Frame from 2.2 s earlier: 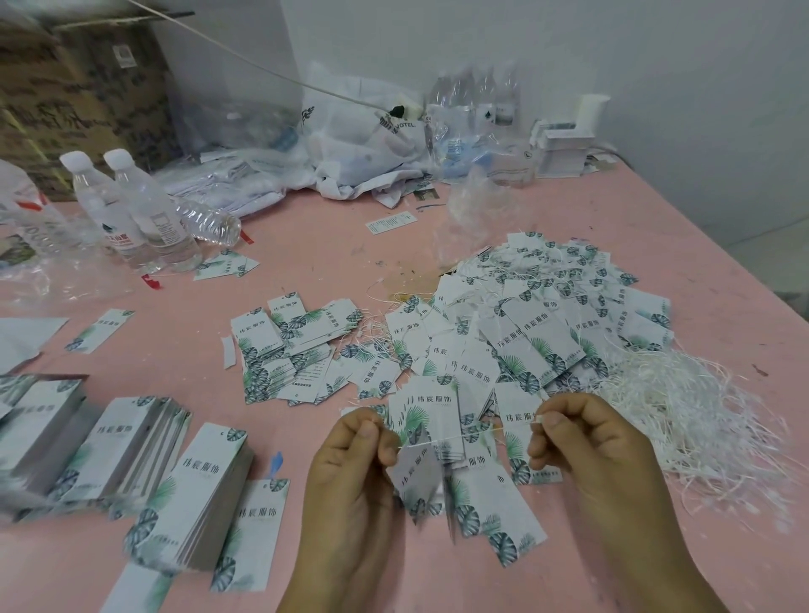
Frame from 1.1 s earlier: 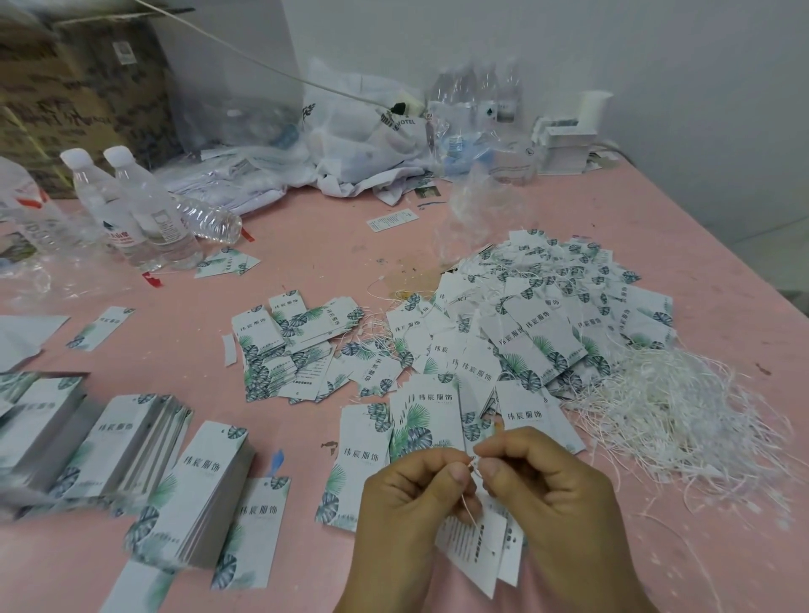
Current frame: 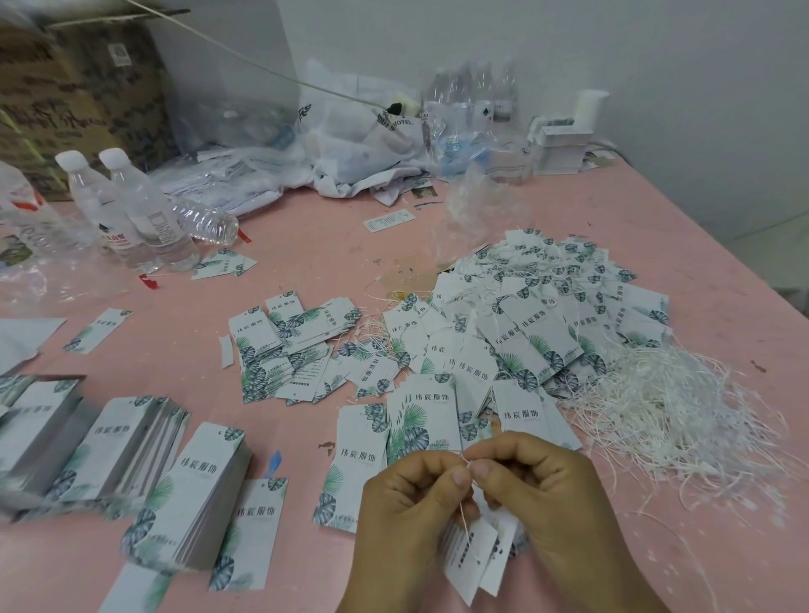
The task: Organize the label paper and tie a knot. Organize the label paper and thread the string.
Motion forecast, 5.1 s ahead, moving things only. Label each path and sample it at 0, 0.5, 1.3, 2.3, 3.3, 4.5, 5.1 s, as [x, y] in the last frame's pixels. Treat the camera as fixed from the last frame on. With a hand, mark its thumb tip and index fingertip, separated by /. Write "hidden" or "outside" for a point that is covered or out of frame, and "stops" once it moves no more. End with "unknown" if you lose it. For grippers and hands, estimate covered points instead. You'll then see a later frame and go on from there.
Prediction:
leaf-print tag pair with string: [478, 556] [433, 532] [480, 458] [501, 301] stops
wide white leaf-print tag: hidden hidden hidden [431, 412] [436, 425] [523, 415] [478, 440]
left hand: [479, 481]/[475, 482] [429, 446]/[426, 457] [453, 460]/[459, 464] [442, 462]/[459, 450] [433, 467]/[434, 446] [368, 446]/[336, 434] [346, 441]/[336, 442]
right hand: [475, 477]/[464, 461] [444, 527]/[420, 456] [478, 457]/[454, 424] [546, 293]/[540, 265] [442, 436]/[458, 440] [528, 422]/[509, 401] [488, 445]/[473, 419]

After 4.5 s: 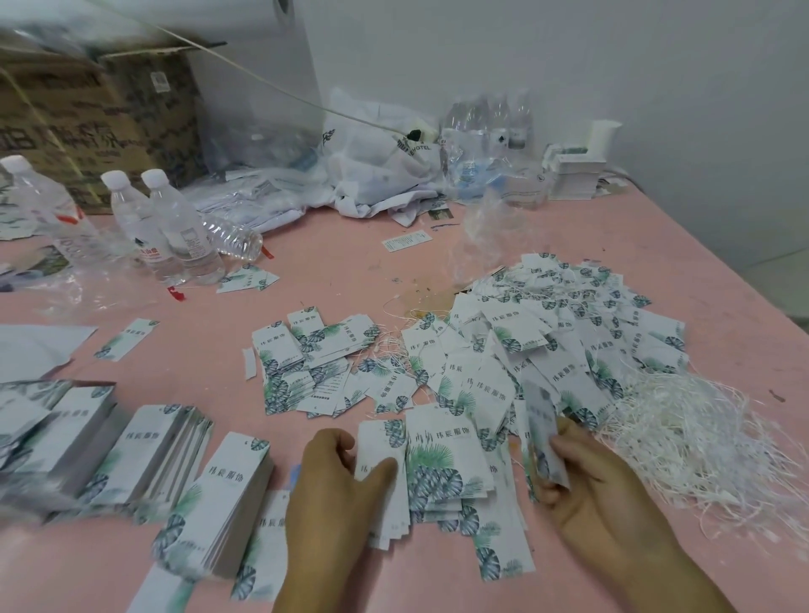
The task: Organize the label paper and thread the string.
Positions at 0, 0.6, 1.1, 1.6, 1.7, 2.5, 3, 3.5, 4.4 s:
narrow translucent leaf-print tag: [382, 478] [370, 482] [360, 458] [458, 490] [460, 491] [477, 513] [479, 519] [472, 530] [477, 545]
wide white leaf-print tag: [542, 436] [498, 459] [503, 455] [488, 471] [485, 479] [476, 515] [478, 520] [473, 531] [479, 546]
white tag string: hidden hidden hidden hidden hidden hidden [608, 464] [525, 470] [516, 475]
left hand: [387, 461]/[356, 448] [366, 456]/[356, 456] [345, 422]/[334, 470] [460, 468]/[453, 466] [461, 470]/[456, 455] [468, 478]/[472, 443] [470, 472]/[472, 448] [492, 506]/[473, 463] [509, 501]/[492, 482]
right hand: [546, 443]/[528, 421] [506, 464]/[493, 438] [509, 462]/[495, 443] [485, 483]/[471, 450] [477, 492]/[465, 455] [607, 502]/[625, 513] [616, 472]/[620, 490] [517, 474]/[517, 461] [518, 470]/[509, 451]

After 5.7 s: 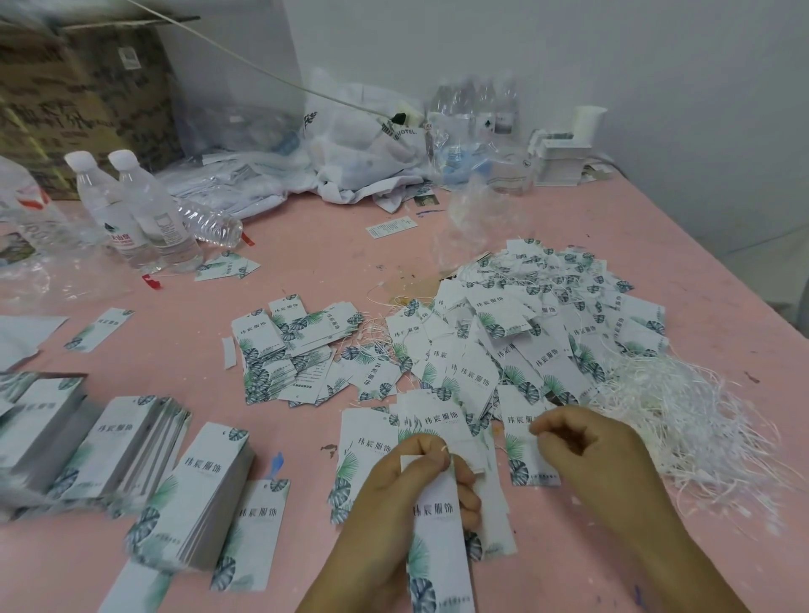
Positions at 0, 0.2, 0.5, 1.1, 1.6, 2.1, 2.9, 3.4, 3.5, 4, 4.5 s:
narrow translucent leaf-print tag: [436, 536] [447, 549] [444, 557] [453, 553] [459, 518] [463, 524] [485, 539] [480, 542] [482, 541] [482, 503] [479, 529]
wide white leaf-print tag: [439, 536] [448, 549] [445, 557] [454, 553] [459, 520] [457, 523] [456, 507] [436, 519] [434, 518] [419, 500] [442, 514]
white tag string: [493, 441] [473, 474] [472, 480] [484, 469] [475, 464] [475, 469] [490, 474] [479, 460] [477, 459] [472, 452] [465, 470]
left hand: [457, 460]/[452, 473] [475, 473]/[473, 487] [479, 478]/[483, 490] [458, 496]/[486, 476] [480, 475]/[486, 450] [483, 477]/[490, 454] [489, 489]/[479, 445] [486, 492]/[477, 456] [489, 494]/[472, 454] [440, 447]/[429, 430] [463, 466]/[453, 443]
right hand: [541, 437]/[528, 432] [510, 453]/[498, 422] [476, 490]/[462, 476] [489, 462]/[484, 465] [479, 464]/[478, 466] [477, 470]/[479, 474] [469, 480]/[473, 468] [478, 482]/[486, 476] [477, 484]/[485, 477] [519, 444]/[508, 444] [464, 479]/[464, 468]

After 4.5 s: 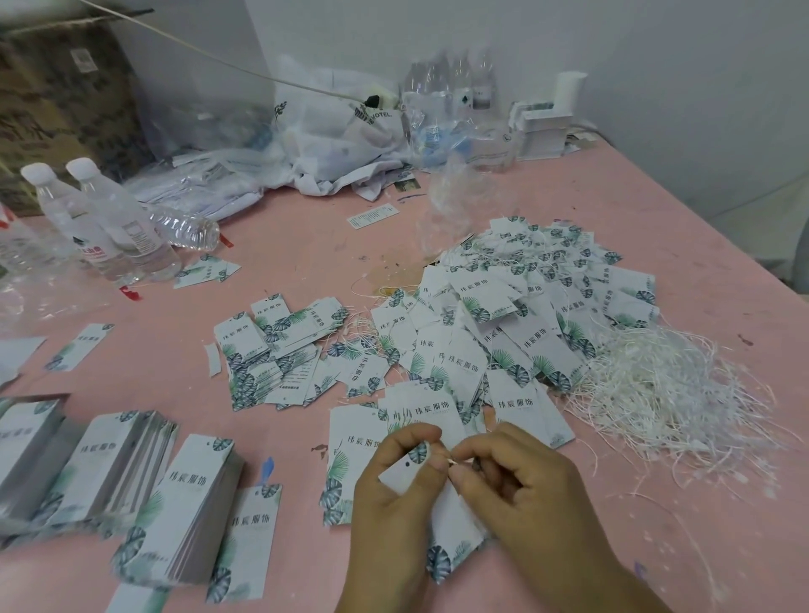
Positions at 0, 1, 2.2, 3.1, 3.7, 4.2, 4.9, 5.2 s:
narrow translucent leaf-print tag: [470, 521] hidden [472, 470] [419, 480] [481, 528] [490, 521] [475, 513] [476, 512]
wide white leaf-print tag: [432, 508] [455, 499] [432, 489] [412, 492] [452, 532] [451, 524] [445, 515] [446, 513]
white tag string: [453, 463] [459, 465] [477, 426] [435, 438] [465, 475] [477, 464] [465, 460] [463, 462]
left hand: [451, 458]/[440, 435] [475, 488]/[472, 463] [413, 439]/[414, 444] [343, 422]/[346, 424] [459, 471]/[452, 458] [478, 501]/[466, 461] [463, 479]/[456, 478] [458, 472]/[455, 474]
right hand: [451, 473]/[451, 460] [463, 472]/[463, 471] [507, 435]/[493, 430] [549, 434]/[515, 412] [476, 474]/[466, 447] [483, 456]/[466, 433] [474, 470]/[467, 457] [474, 476]/[464, 460]

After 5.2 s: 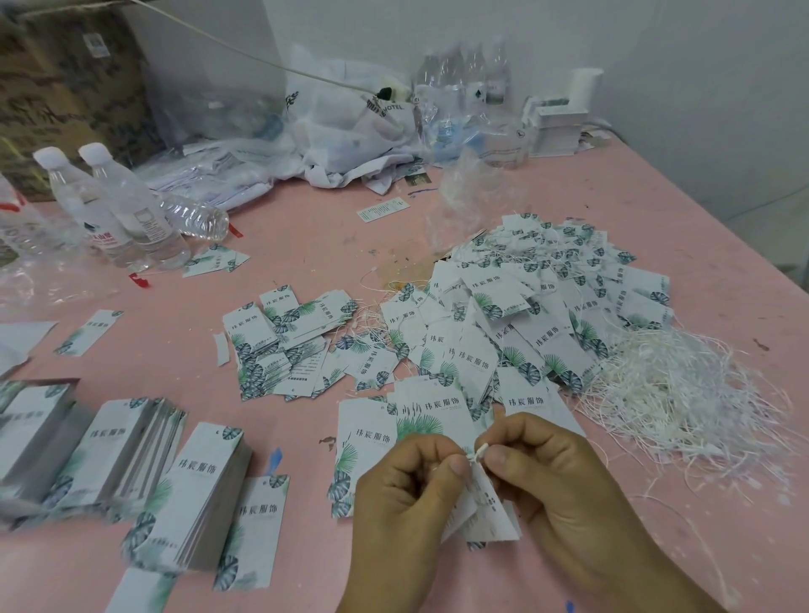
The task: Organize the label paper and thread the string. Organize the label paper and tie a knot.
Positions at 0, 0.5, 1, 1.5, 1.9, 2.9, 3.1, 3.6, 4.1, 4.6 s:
narrow translucent leaf-print tag: [489, 509] [479, 519] [470, 522] [468, 529] [468, 535] [427, 513] [460, 459] [488, 427] [501, 285] [500, 289]
wide white leaf-print tag: [459, 509] [460, 512] [461, 519] [462, 529] [463, 535] [427, 513] [468, 469] [490, 431] [501, 288] [500, 291]
white tag string: [477, 459] [474, 462] [474, 471] [467, 464] [473, 469] [351, 428] [382, 422] hidden hidden hidden
left hand: [471, 469]/[467, 470] [475, 466]/[470, 469] [470, 469]/[465, 468] [467, 466]/[465, 466] [477, 478]/[475, 471] [30, 274]/[41, 284] [363, 411]/[369, 409] [464, 456]/[468, 442] [440, 451]/[458, 443] [420, 442]/[409, 421]
right hand: [489, 473]/[477, 457] [480, 464]/[476, 456] [465, 470]/[465, 462] [470, 473]/[462, 467] [474, 477]/[474, 475] unknown

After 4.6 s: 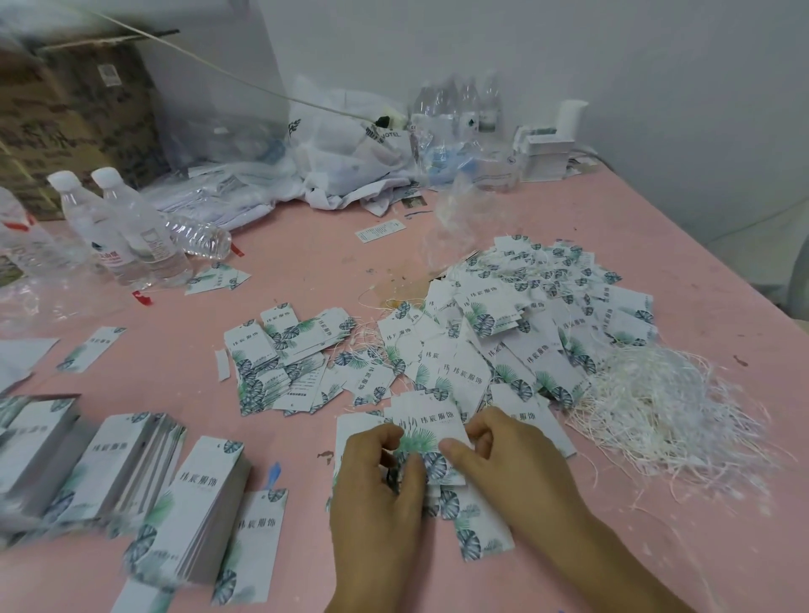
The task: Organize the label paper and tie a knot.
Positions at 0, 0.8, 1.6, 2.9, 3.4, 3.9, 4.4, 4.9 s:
narrow translucent leaf-print tag: [355, 449] [362, 465] [360, 465] [404, 456] [432, 459] [432, 464] [429, 464] [423, 464]
wide white leaf-print tag: [437, 444] [464, 432] [508, 410] [445, 468] [472, 483] [475, 483] [454, 480] [455, 482]
white tag string: hidden hidden hidden hidden [570, 486] [591, 410] [490, 459] [517, 441]
left hand: [416, 455]/[406, 434] [352, 441]/[341, 424] [368, 454]/[330, 423] [464, 477]/[452, 442] [480, 497]/[478, 453] [491, 514]/[496, 477] [487, 525]/[495, 453] [492, 521]/[499, 479]
right hand: [440, 441]/[467, 440] [463, 424]/[486, 456] [514, 416]/[504, 415] [552, 435]/[557, 434] [571, 486]/[573, 491] [592, 415]/[588, 419] [491, 477]/[487, 478] [528, 426]/[531, 425]

